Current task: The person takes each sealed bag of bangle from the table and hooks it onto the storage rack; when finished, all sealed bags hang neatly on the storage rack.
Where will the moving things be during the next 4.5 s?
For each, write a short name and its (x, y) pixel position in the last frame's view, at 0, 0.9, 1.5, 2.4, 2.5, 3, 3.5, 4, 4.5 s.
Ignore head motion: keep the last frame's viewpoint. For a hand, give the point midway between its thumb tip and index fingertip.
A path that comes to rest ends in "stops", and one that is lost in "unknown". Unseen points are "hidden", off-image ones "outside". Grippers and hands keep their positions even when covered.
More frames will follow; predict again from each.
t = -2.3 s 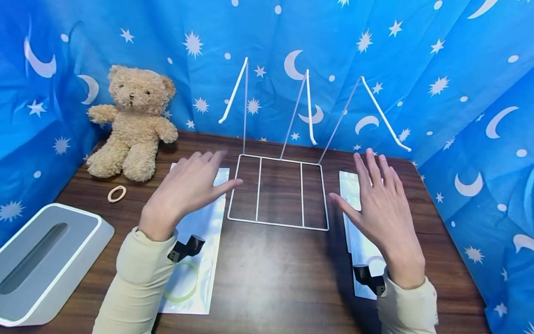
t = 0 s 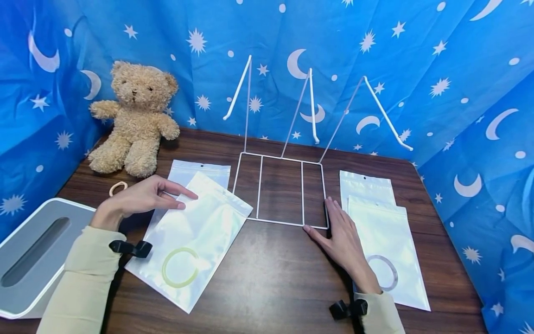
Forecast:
sealed white bag with yellow-green bangle: (190, 239) (215, 178) (225, 171) (239, 154) (240, 147) (250, 114) (249, 108) (246, 105) (251, 103)
left hand: (193, 202) (187, 166) (192, 145) (209, 127) (213, 120) (227, 93) (228, 85) (224, 86) (198, 117)

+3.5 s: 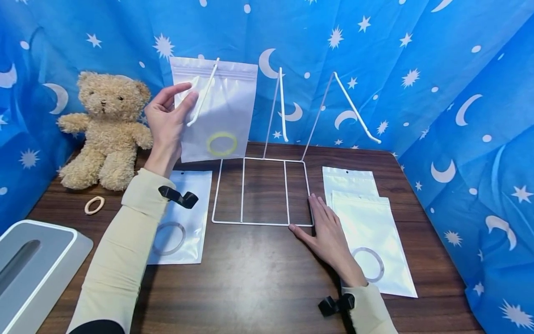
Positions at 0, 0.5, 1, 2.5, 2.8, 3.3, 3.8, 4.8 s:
sealed white bag with gray-brown bangle: (181, 218) (181, 218) (181, 218) (174, 212) (175, 210) (207, 205) (256, 197) (273, 181)
left hand: (197, 89) (193, 90) (168, 123) (166, 195) (168, 190) (193, 192) (228, 181) (246, 169)

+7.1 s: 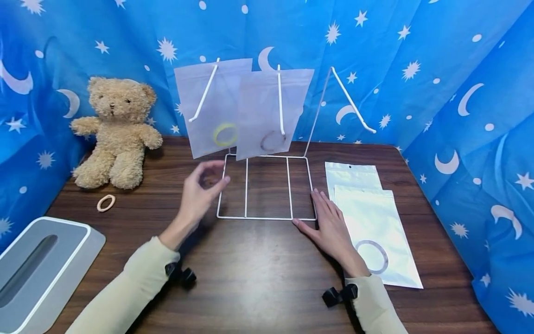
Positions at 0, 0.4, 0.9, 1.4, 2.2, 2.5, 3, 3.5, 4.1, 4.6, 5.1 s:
sealed white bag with gray-purple bangle: (374, 235) (374, 235) (374, 235) (374, 235) (374, 235) (370, 233) (368, 232) (360, 208) (375, 188) (370, 184) (362, 176)
left hand: (230, 171) (231, 197) (231, 199) (232, 201) unknown

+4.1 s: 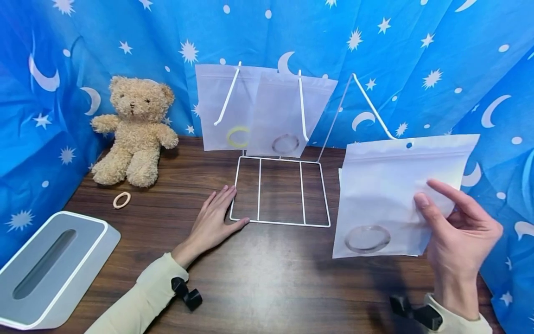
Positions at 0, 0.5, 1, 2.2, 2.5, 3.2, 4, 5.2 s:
sealed white bag with gray-purple bangle: (398, 197) (392, 193) (380, 185) (345, 129) (345, 127) (355, 112) stops
sealed white bag with pinkish-brown bangle: (366, 185) (366, 185) (366, 185) (366, 185) (366, 185) (366, 185) (366, 185) (377, 207)
right hand: (432, 191) (425, 188) (413, 178) (373, 120) (371, 119) (388, 147) (403, 184) (390, 196)

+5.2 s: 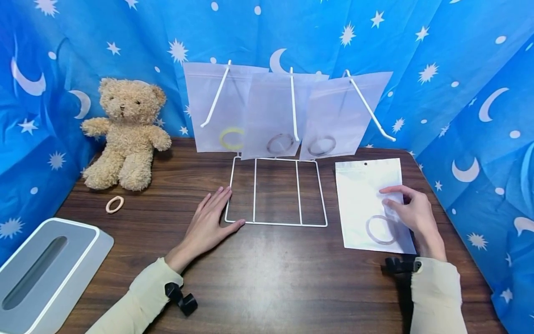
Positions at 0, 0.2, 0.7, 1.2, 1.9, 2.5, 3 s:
sealed white bag with pinkish-brown bangle: (373, 206) (374, 207) (408, 203) (405, 206) (308, 194) (298, 191) hidden
right hand: (387, 195) (388, 196) (424, 190) (421, 204) (333, 188) (320, 186) unknown

